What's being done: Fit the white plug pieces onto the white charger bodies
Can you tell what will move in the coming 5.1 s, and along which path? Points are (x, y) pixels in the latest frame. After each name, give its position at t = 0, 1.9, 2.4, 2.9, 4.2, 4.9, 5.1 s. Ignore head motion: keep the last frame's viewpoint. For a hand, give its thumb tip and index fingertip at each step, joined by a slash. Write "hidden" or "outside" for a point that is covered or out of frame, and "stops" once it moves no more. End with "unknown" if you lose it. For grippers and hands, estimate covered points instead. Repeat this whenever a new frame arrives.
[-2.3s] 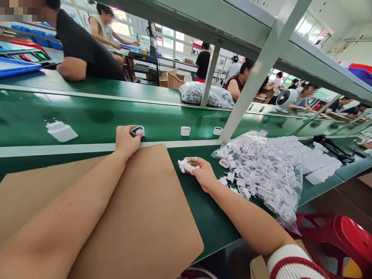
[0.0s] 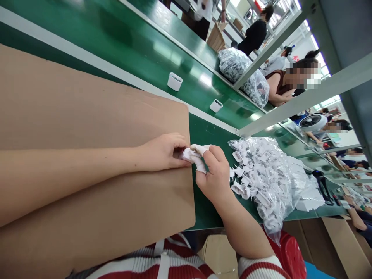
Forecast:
white charger body: (174, 81) hidden (187, 87) (199, 96) (200, 159) (191, 160) (192, 162)
white plug piece: hidden (218, 149) (223, 152) (232, 154) (248, 165) (203, 163) (203, 164)
white charger body: (216, 105) (216, 105) (216, 105) (206, 103) (174, 118) stops
right hand: (202, 160)/(195, 160) (194, 150)/(197, 139) (193, 147)/(201, 137) (200, 146)/(207, 137) (208, 159)/(209, 145) (199, 155)/(200, 160) (200, 158)/(198, 157)

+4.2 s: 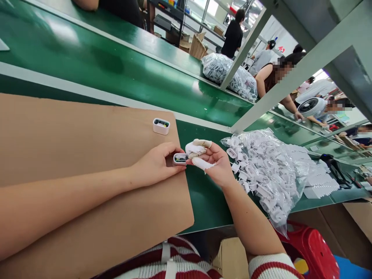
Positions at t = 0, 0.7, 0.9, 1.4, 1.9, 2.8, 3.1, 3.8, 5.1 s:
white charger body: (180, 159) (166, 162) (168, 163) (164, 104) (155, 95) (112, 78) stops
white plug piece: (191, 152) (170, 160) (174, 161) (157, 99) (153, 88) (107, 66) stops
white charger body: (161, 126) (161, 126) (161, 126) (161, 126) (161, 126) (182, 155) (181, 157) (176, 157) (171, 156)
white plug piece: hidden hidden hidden (231, 152) (209, 154) (200, 149) (190, 154) (186, 160) (178, 155)
left hand: (188, 166)/(185, 157) (187, 165)/(182, 164) (187, 164)/(181, 163) (167, 109)/(158, 100) (161, 100)/(147, 89) (185, 159)/(184, 153) (185, 164)/(184, 160) (182, 173)/(184, 146) (183, 163)/(179, 163)
right hand: (193, 158)/(194, 145) (188, 157)/(189, 161) (191, 160)/(188, 159) (232, 153)/(230, 146) (214, 158)/(210, 149) (199, 152)/(201, 141) (197, 156)/(189, 144) (185, 160)/(188, 152) (191, 159)/(183, 157)

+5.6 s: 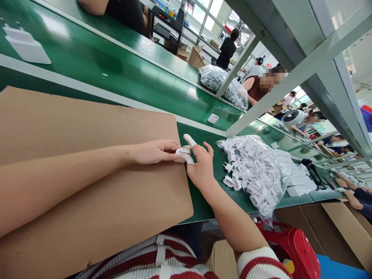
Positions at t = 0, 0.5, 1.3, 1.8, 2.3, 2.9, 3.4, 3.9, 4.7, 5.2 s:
white charger body: (176, 154) (177, 156) (179, 154) (178, 154) (177, 154) (169, 134) (146, 109) (121, 82) stops
white plug piece: (182, 152) (183, 152) (182, 148) (183, 150) (182, 150) (169, 129) (146, 101) (122, 73) stops
white charger body: (213, 119) (213, 119) (213, 119) (213, 119) (213, 119) (213, 119) (213, 119) (203, 129) (184, 148) (177, 150)
white plug piece: hidden hidden hidden (238, 177) (238, 177) (210, 166) (214, 167) (210, 154) (194, 145) (179, 148)
handful of white plug pieces: hidden hidden (231, 173) (224, 170) (214, 161) (216, 156) stops
left hand: (183, 158)/(185, 161) (183, 154)/(187, 157) (183, 157)/(181, 150) (183, 158)/(181, 151) (182, 158)/(181, 151) (173, 137)/(169, 131) unknown
right hand: (191, 160)/(184, 153) (190, 159)/(185, 154) (213, 188)/(223, 170) (216, 168)/(230, 162) (210, 166)/(224, 155) (186, 158)/(184, 148) (191, 167)/(186, 152) (192, 155)/(187, 146) (190, 148)/(191, 137) (184, 150)/(182, 143)

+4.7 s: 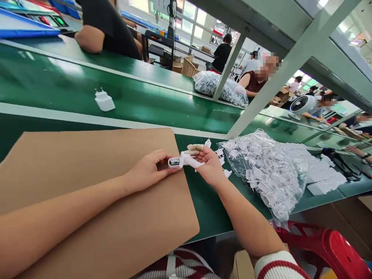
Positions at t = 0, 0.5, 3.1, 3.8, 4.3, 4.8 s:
white charger body: (175, 163) (171, 165) hidden (123, 106) stops
white plug piece: (185, 157) (175, 161) hidden (120, 98) stops
right hand: (186, 160)/(186, 148) (181, 161)/(178, 155) unknown

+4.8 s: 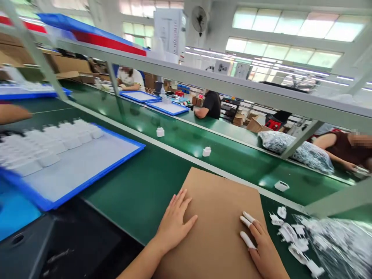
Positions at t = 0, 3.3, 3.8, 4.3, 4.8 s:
white charger body: (281, 186) (281, 186) (225, 173) (221, 219) (228, 230)
white plug piece: hidden (267, 209) (271, 222) (257, 225) (245, 223)
left hand: (192, 214)/(191, 199) (245, 176)/(236, 167) (244, 187)/(239, 173) (242, 238)/(238, 221) (241, 236)/(237, 231)
right hand: (244, 232)/(237, 217) (268, 216)/(265, 205) (273, 222)/(264, 213) (259, 228)/(254, 218) (246, 227)/(248, 216)

